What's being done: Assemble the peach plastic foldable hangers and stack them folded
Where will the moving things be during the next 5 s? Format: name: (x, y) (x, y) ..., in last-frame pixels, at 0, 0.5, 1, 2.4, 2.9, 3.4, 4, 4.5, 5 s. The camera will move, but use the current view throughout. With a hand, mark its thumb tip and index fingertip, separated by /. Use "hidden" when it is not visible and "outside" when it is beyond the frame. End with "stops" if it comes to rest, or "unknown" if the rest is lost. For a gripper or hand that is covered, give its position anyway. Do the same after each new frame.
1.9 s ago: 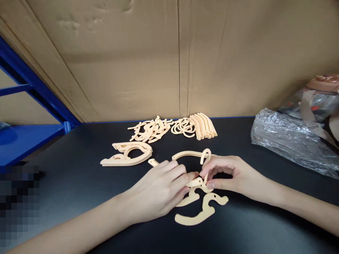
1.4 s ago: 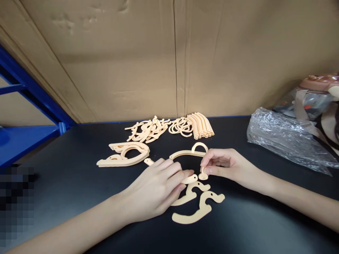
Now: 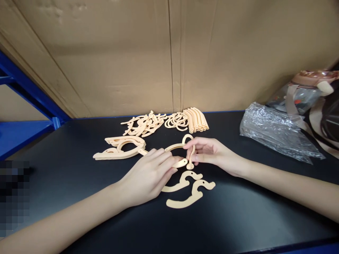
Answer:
peach plastic hanger hook: (191, 145) (194, 146) (193, 144) (194, 145) (196, 142) (196, 146) (195, 142) stops
peach curved grooved hanger arm: (162, 161) (163, 164) (164, 163) (161, 160) (159, 160) (157, 154) (162, 158) (162, 159) (159, 158)
left hand: (175, 169)/(181, 165) (178, 172)/(182, 170) (178, 173)/(184, 168) (171, 169)/(182, 167) (170, 167)/(183, 159) (171, 161)/(177, 154) (174, 166)/(183, 162) (172, 169)/(184, 163) (171, 167)/(184, 156)
right hand: (191, 161)/(183, 150) (194, 159)/(189, 152) (195, 161)/(191, 151) (191, 163)/(188, 163) (190, 159)/(188, 161) (188, 166)/(185, 165) (192, 159)/(188, 157) stops

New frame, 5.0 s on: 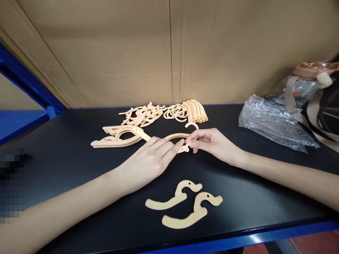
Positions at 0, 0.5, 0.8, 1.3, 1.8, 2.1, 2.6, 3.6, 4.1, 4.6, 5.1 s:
peach plastic hanger hook: (195, 128) (197, 129) (196, 128) (175, 121) (160, 122) (162, 123) (171, 132) (173, 127) (171, 126) (173, 129) (183, 131)
peach curved grooved hanger arm: (157, 145) (156, 145) (157, 144) (160, 155) (140, 165) (140, 166) (143, 173) (147, 170) (153, 164) (152, 165) (150, 167)
peach curved grooved hanger arm: (180, 135) (180, 135) (180, 135) (187, 135) (185, 139) (187, 142) (191, 150) (190, 154) (191, 153) (190, 153) (190, 137)
left hand: (168, 153)/(182, 143) (167, 153)/(181, 143) (168, 152)/(182, 141) (171, 150)/(173, 141) (168, 144)/(168, 141) (165, 136)/(170, 148) (172, 144)/(181, 149) (174, 147)/(181, 148) (174, 151)/(172, 162) (173, 154)/(162, 172) (169, 166)/(171, 166)
right hand: (188, 145)/(185, 145) (188, 146)/(184, 146) (188, 145)/(184, 145) (196, 137)/(190, 127) (195, 140)/(183, 136) (189, 146)/(190, 146) (186, 155)/(195, 154) (187, 158)/(198, 160) (188, 154)/(201, 160) (186, 156)/(198, 155) (187, 151)/(188, 139)

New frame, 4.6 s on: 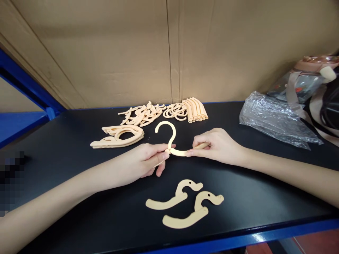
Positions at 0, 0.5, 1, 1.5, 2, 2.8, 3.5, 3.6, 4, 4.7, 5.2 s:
peach plastic hanger hook: (173, 128) (182, 130) (185, 130) (189, 135) stops
peach curved grooved hanger arm: (152, 164) (150, 167) (170, 166) (190, 157) (194, 152) stops
peach curved grooved hanger arm: (191, 152) (189, 136) (191, 135) (190, 129) (190, 131) (191, 132) stops
peach notched hanger extension: (179, 197) (179, 197) (179, 197) (179, 197) (179, 197) (179, 197) (180, 197) (180, 195) (179, 173) (159, 150) (163, 154)
left hand: (173, 154)/(162, 172) (169, 166)/(171, 165) (178, 168)/(181, 160) (176, 160)/(175, 160) (176, 158)/(179, 155) (174, 157)/(178, 156) (188, 203)/(194, 189) (186, 200)/(193, 188) (173, 170)/(189, 167) (167, 149)/(159, 159) (174, 157)/(161, 161)
right hand: (187, 155)/(199, 154) (187, 150)/(188, 138) (184, 153)/(190, 142) (200, 136)/(191, 138) (200, 132)/(192, 138) (202, 134)/(196, 133) (197, 135)/(198, 137) (196, 136)/(196, 139) (189, 149)/(187, 146) (190, 161)/(188, 154) (191, 160)/(188, 153)

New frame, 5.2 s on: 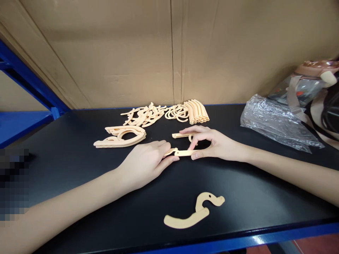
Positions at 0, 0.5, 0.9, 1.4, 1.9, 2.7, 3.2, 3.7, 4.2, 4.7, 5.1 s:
peach curved grooved hanger arm: (193, 152) (193, 152) (194, 152) (194, 152) (194, 153) (194, 154) (194, 154) (194, 153) (197, 161) (192, 169) (188, 171)
peach notched hanger extension: (164, 155) (165, 154) (164, 154) (165, 154) (166, 155) (168, 158) (169, 159) (166, 159) (180, 147) (176, 155) (178, 161)
left hand: (176, 157)/(163, 161) (176, 156)/(162, 161) (177, 156)/(161, 162) (176, 156)/(161, 162) (176, 157)/(163, 161) (175, 158)/(163, 161) (176, 158)/(165, 161) (175, 159)/(168, 161) (169, 158)/(179, 158) (177, 167)/(169, 167) (180, 175)/(175, 168)
right hand: (192, 160)/(190, 154) (192, 160)/(192, 155) (193, 161)/(191, 154) (193, 161)/(191, 155) (192, 163)/(190, 155) (192, 165)/(192, 159) (192, 164)/(192, 158) (191, 164)/(191, 155) (192, 138)/(183, 141) (192, 139)/(184, 139) (196, 138)/(184, 137)

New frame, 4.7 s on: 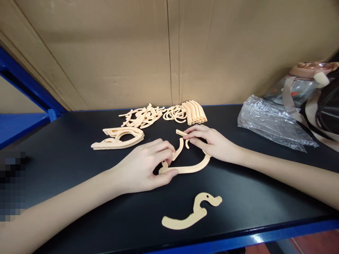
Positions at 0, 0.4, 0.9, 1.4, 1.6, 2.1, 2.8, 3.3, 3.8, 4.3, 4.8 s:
peach plastic hanger hook: (188, 141) (188, 140) (187, 140) (187, 144) (179, 155) (176, 152) (177, 153) (174, 152) (172, 154) hidden hidden
peach curved grooved hanger arm: (190, 169) (186, 171) (186, 166) (183, 158) (169, 166) (171, 145) (171, 141) (169, 140) (168, 140) (164, 140) (164, 140)
peach curved grooved hanger arm: (193, 138) (193, 138) (192, 137) (190, 144) (188, 162) (177, 160) (176, 174) (175, 173) (172, 171) (175, 167) (175, 162)
peach notched hanger extension: (174, 156) (176, 162) (177, 155) (178, 149) (174, 155) (178, 147) (179, 145) (177, 143) (176, 144) (177, 142) (178, 141)
peach notched hanger extension: (198, 213) (198, 213) (198, 213) (198, 213) (198, 213) (198, 213) (198, 213) (197, 214) (218, 165) (218, 159) (211, 151)
left hand: (175, 168)/(167, 168) (178, 176)/(173, 169) (172, 167)/(179, 165) (168, 149)/(165, 142) (167, 146)/(165, 142) (170, 152)/(174, 151) (167, 149)/(174, 149) (156, 150)/(170, 148) (159, 146)/(170, 147) (188, 173)/(186, 168) (185, 163)/(184, 164)
right hand: (190, 140)/(182, 140) (194, 138)/(182, 138) (192, 139)/(183, 138) (194, 143)/(183, 146) (189, 152)/(180, 150) (186, 158)/(188, 153) (190, 181)/(182, 166) (209, 211)/(220, 199) (211, 147)/(212, 153) (206, 163)/(213, 160) (203, 158)/(208, 156)

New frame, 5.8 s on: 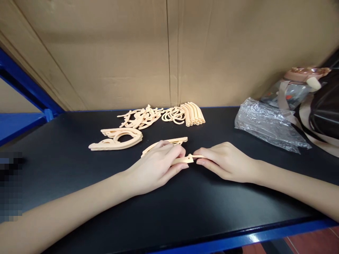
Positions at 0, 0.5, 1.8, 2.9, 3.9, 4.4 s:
peach plastic hanger hook: hidden hidden (177, 155) (176, 146) (181, 151) (187, 154)
peach curved grooved hanger arm: (163, 142) (168, 144) (173, 142) (162, 138) (165, 141) (171, 149)
peach curved grooved hanger arm: (173, 162) (174, 165) (179, 170) (176, 193) (185, 179) (189, 168)
peach notched hanger extension: (177, 143) (182, 148) (183, 146) (168, 133) (172, 135) (180, 144)
peach notched hanger extension: (203, 157) (200, 166) (200, 156) (180, 185) (196, 176) (193, 156)
left hand: (186, 164)/(181, 163) (187, 167)/(181, 170) (173, 146)/(178, 146) (163, 141)/(171, 137) (169, 138)/(174, 139) (168, 145)/(178, 143)
right hand: (199, 163)/(196, 162) (200, 171)/(196, 161) (206, 168)/(197, 167) (206, 230)/(183, 202) (211, 185)/(197, 186) (207, 152)/(195, 150)

